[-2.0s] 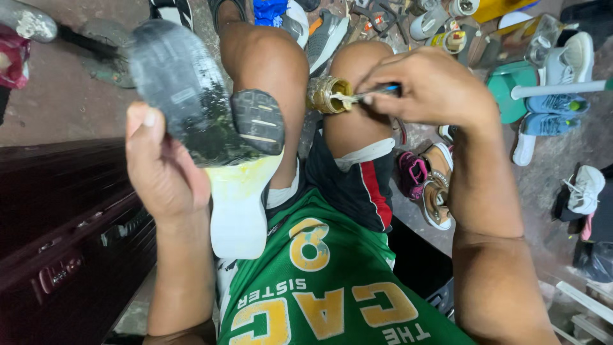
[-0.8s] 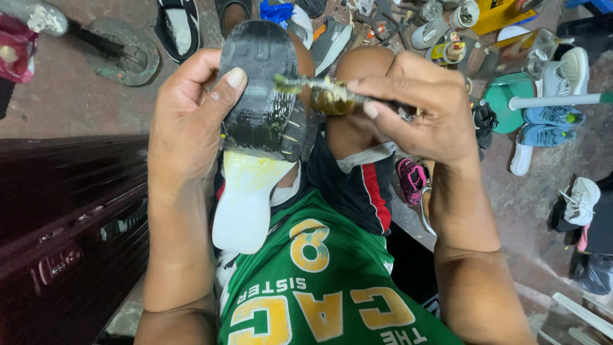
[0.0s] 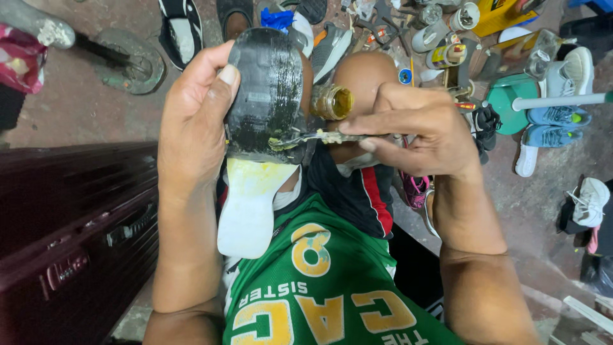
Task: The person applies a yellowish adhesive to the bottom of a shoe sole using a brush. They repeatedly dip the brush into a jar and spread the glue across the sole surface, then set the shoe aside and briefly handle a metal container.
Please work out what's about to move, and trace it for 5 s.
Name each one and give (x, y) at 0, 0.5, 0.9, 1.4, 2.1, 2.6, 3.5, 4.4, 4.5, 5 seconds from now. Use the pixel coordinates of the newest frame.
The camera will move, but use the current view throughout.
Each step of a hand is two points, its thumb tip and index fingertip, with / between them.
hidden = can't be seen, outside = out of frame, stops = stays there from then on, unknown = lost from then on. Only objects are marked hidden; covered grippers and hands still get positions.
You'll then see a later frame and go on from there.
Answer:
black sneaker with white midsole and peeled outsole: (262, 157) (264, 160) (259, 162) (224, 194) (264, 145) (260, 149) (272, 154) (272, 138) (267, 135) (256, 135)
glue-crusted toothbrush: (337, 138) (362, 34) (396, 41) (356, 108) (433, 104) (387, 57) (352, 95) (373, 103) (384, 108) (379, 128)
left hand: (233, 71)/(252, 51) (241, 79)/(269, 53) (223, 81)/(250, 56) (155, 178)/(169, 137) (233, 77)/(255, 49) (228, 80)/(254, 44) (240, 87)/(254, 44) (283, 49)/(282, 48) (266, 50)/(268, 46) (269, 31)/(270, 30)
right hand: (369, 136)/(353, 119) (388, 58)/(382, 33) (407, 73)/(407, 42) (361, 118)/(356, 104) (455, 129)/(456, 98) (405, 85)/(409, 54) (387, 109)/(381, 82) (397, 109)/(383, 98) (410, 112)/(394, 103) (418, 147)/(411, 118)

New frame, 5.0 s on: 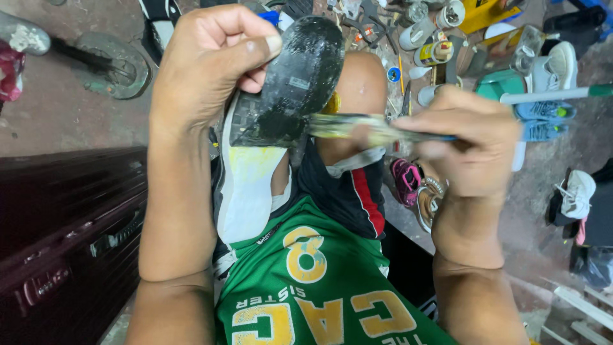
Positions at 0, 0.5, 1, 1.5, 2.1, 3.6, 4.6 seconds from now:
black sneaker with white midsole and peeled outsole: (262, 141) (254, 144) (249, 150) (254, 149) (258, 147) (265, 142) (263, 144)
glue-crusted toothbrush: (380, 130) (310, 128) (286, 162) (326, 98) (328, 78) (465, 81) (320, 76)
left hand: (273, 42)/(275, 41) (263, 31)/(269, 35) (260, 36)/(255, 48) (256, 38)/(262, 42) (250, 40)/(266, 43) (249, 71)/(270, 38) (253, 69)/(271, 38)
right hand: (418, 147)/(411, 120) (334, 142)/(322, 123) (313, 172)/(294, 159) (345, 122)/(338, 99) (350, 102)/(343, 74) (515, 83)/(482, 77) (344, 94)/(338, 63)

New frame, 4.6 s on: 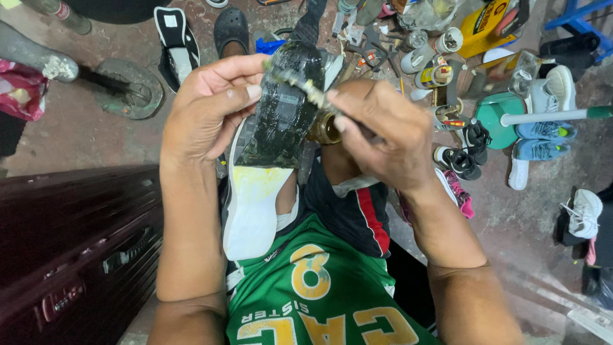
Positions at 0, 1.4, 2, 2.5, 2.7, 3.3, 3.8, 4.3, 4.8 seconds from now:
glue-crusted toothbrush: (321, 100) (426, 125) (385, 132) (432, 103) (332, 120) (326, 117) (320, 116) (330, 126) (332, 79)
left hand: (258, 91)/(274, 62) (244, 80)/(258, 73) (241, 80)/(252, 76) (245, 76)/(251, 73) (250, 75)/(253, 70) (246, 74)/(245, 50) (242, 71)/(247, 36) (235, 71)/(243, 29) (238, 77)/(264, 47)
right hand: (344, 115)/(338, 88) (447, 145)/(442, 120) (409, 132)/(400, 126) (452, 134)/(449, 104) (358, 138)/(349, 115) (354, 135)/(342, 114) (347, 129)/(335, 106) (358, 137)/(347, 119) (355, 97)/(346, 74)

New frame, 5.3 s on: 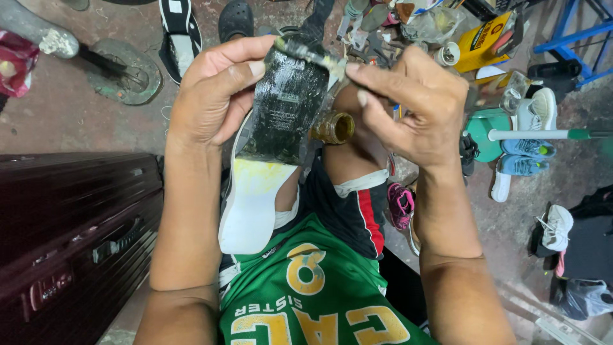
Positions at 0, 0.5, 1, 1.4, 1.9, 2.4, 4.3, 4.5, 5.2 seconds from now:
black sneaker with white midsole and peeled outsole: (268, 155) (272, 158) (275, 159) (275, 158) (271, 158) (269, 160) (223, 181) (216, 180) (218, 179)
glue-crusted toothbrush: (340, 68) (359, 63) (378, 69) (393, 148) (426, 146) (408, 61) (256, 230) (263, 206) (268, 201)
right hand: (369, 92)/(363, 66) (380, 94)/(379, 66) (400, 95)/(401, 67) (413, 161)/(401, 140) (445, 142)/(428, 128) (410, 90)/(415, 65) (238, 264)/(257, 226) (242, 248)/(254, 206) (246, 241)/(253, 209)

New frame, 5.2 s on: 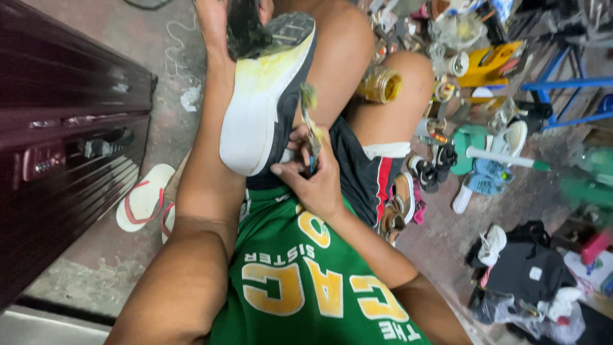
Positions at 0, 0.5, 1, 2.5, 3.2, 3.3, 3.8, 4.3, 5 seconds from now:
black sneaker with white midsole and peeled outsole: (266, 94) (252, 53) (234, 28) (241, 31) (291, 28) (294, 36) (317, 46) (318, 46) (288, 59)
glue-crusted toothbrush: (311, 132) (349, 22) (317, 1) (490, 111) (448, 99) (459, 126) (519, 112) (383, 51) (494, 70)
right hand: (275, 169)/(294, 137) (292, 90)/(319, 86) (277, 56)/(294, 55) (501, 135)/(514, 117) (474, 110)/(463, 98) (486, 125)/(473, 118) (546, 119)/(532, 99) (405, 68)/(397, 45) (518, 77)/(519, 71)

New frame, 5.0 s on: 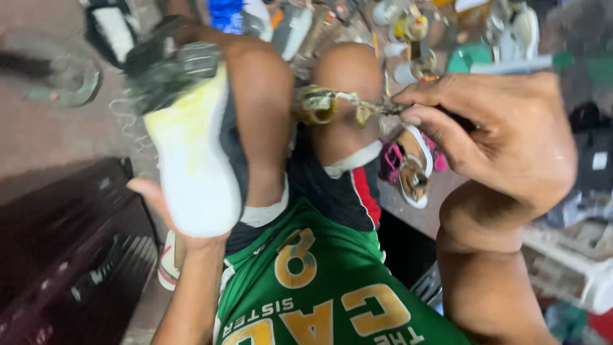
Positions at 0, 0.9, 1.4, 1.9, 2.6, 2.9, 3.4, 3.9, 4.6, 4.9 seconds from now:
black sneaker with white midsole and peeled outsole: (192, 139) (195, 138) (202, 128) (206, 126) (206, 124) (207, 124) (205, 123) (215, 122) stops
glue-crusted toothbrush: (375, 107) (374, 106) (375, 118) (256, 146) (260, 109) (240, 158) (243, 114) (231, 127) (244, 155) (237, 164)
left hand: (130, 181)/(181, 132) (121, 185)/(178, 120) (137, 180)/(198, 127) (140, 184)/(197, 128) (141, 179)/(196, 127) (143, 180)/(200, 129) (139, 181)/(197, 126) (156, 188)/(201, 133) (148, 182)/(202, 130) (149, 185)/(204, 127)
right hand: (405, 109)/(405, 98) (389, 91)/(385, 100) (408, 119)/(390, 110) (293, 145)/(262, 130) (285, 124)/(266, 102) (280, 158)/(254, 146) (281, 117)/(257, 97) (268, 134)/(242, 116) (288, 145)/(256, 138) (275, 149)/(249, 140)

